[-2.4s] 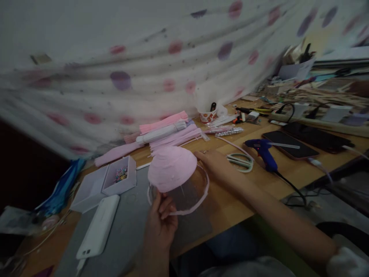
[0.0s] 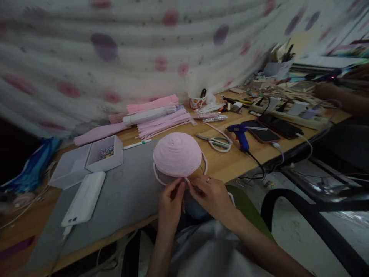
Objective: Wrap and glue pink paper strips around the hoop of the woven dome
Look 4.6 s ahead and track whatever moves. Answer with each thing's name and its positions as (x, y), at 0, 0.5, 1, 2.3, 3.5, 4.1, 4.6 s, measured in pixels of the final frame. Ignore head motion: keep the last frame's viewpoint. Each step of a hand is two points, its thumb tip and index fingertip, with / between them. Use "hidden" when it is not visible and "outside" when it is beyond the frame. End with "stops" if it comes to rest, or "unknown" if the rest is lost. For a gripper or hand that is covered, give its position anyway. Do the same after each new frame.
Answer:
pink woven dome on a wire hoop frame: (178, 158) (183, 157) (185, 157) (187, 159) (183, 150) (178, 148) (174, 143)
long pink strip: (189, 183) (195, 179) (201, 178) (202, 182) (203, 155) (198, 148) (196, 141)
left hand: (187, 181)/(185, 178) (193, 178)/(191, 174) (201, 176)/(198, 179) (197, 177)/(196, 183) (186, 164)/(184, 164) (181, 170)/(177, 164) (180, 169)/(180, 164)
right hand: (192, 184)/(193, 193) (200, 180)/(194, 177) (205, 179)/(201, 182) (205, 180)/(204, 185) (207, 152)/(208, 154) (202, 145)/(200, 147) (200, 140)/(199, 143)

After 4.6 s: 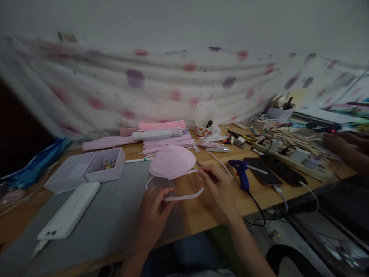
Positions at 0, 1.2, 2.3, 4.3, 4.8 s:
pink woven dome on a wire hoop frame: (174, 168) (178, 164) (174, 158) (182, 157) (182, 157)
long pink strip: (195, 171) (203, 174) (211, 160) (217, 162) (217, 162)
left hand: (174, 197)/(175, 192) (185, 193)/(177, 186) (182, 184)/(185, 180) (189, 186)/(196, 182) (189, 185)/(197, 181)
right hand: (199, 170)/(198, 173) (205, 173)/(203, 168) (206, 162)/(203, 163) unknown

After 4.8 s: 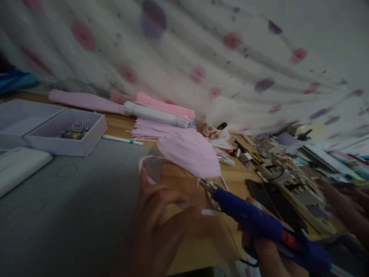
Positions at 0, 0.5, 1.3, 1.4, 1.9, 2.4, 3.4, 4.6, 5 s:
pink woven dome on a wire hoop frame: (186, 162) (184, 160) (188, 163) (188, 163) (186, 166) (186, 167) (185, 167) (182, 173) (182, 174)
blue hot glue gun: hidden (276, 226) (261, 197) stops
long pink strip: (225, 183) (225, 183) (225, 183) (225, 183) (237, 200) (208, 192) (209, 188) (210, 198) (211, 197)
left hand: (184, 212)/(199, 213) (178, 211)/(193, 210) (183, 212)/(195, 211) (183, 212)/(196, 212) (183, 215)/(194, 216) (181, 216)/(196, 221) (178, 213)/(192, 216) (179, 200)/(173, 176) (179, 197)/(172, 174)

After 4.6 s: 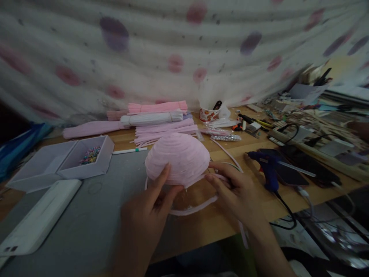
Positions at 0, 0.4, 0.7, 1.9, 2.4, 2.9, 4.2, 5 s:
pink woven dome on a wire hoop frame: (178, 164) (178, 164) (177, 163) (169, 157) (161, 156) (156, 154) (153, 173) (153, 173)
long pink strip: (219, 178) (219, 178) (219, 176) (201, 159) (207, 207) (183, 170) (171, 196) (170, 198)
left hand: (180, 187)/(170, 168) (179, 184)/(169, 168) (177, 183)/(169, 167) (151, 194)/(149, 194) (171, 200)/(172, 199) (154, 193)/(167, 182) (143, 202)/(150, 205) (144, 206)/(151, 203)
right hand: (206, 175)/(201, 165) (206, 174)/(201, 165) (207, 174)/(202, 163) (205, 157)/(202, 162) (189, 162)/(184, 169) (192, 173)/(193, 183) (179, 196)/(177, 204) (178, 198)/(176, 206)

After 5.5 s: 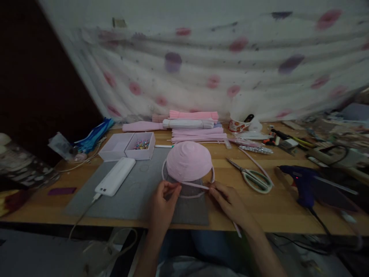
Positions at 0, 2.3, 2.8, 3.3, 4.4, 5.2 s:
blue hot glue gun: (302, 180) (302, 180) (292, 193) (279, 210) (215, 204) (240, 204)
long pink strip: (202, 187) (204, 216) (204, 215) (206, 220) (207, 222) (208, 224)
left hand: (180, 187)/(180, 187) (189, 196)/(192, 199) (191, 199)/(190, 201) (193, 202)/(190, 201) (195, 205)/(192, 198) (195, 202)/(193, 201)
right hand: (209, 188)/(207, 196) (289, 187)/(304, 177) unknown

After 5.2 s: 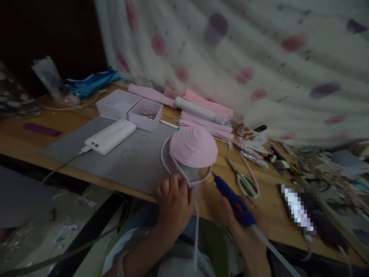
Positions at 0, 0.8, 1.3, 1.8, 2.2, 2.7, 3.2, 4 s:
pink woven dome on a wire hoop frame: (192, 152) (194, 153) (195, 153) (197, 152) (194, 152) (193, 152) (200, 149) (205, 149)
blue hot glue gun: (234, 202) (274, 197) (280, 198) (278, 201) stops
long pink strip: (197, 209) (205, 194) (210, 192) (213, 183) (211, 180) (212, 173) (219, 170) (217, 170)
left hand: (189, 187)/(187, 186) (201, 180)/(196, 181) (209, 179)/(200, 185) (214, 179)/(207, 187) (208, 180)/(205, 189) (192, 179)/(198, 174) (199, 176)/(203, 174) (199, 180)/(208, 180)
right hand: (223, 197)/(227, 202) (263, 192)/(260, 203) (270, 194)/(270, 201) (224, 193)/(219, 184) (219, 185)/(210, 188) (220, 174)/(216, 179) (227, 171)/(222, 176) (225, 176)/(216, 177)

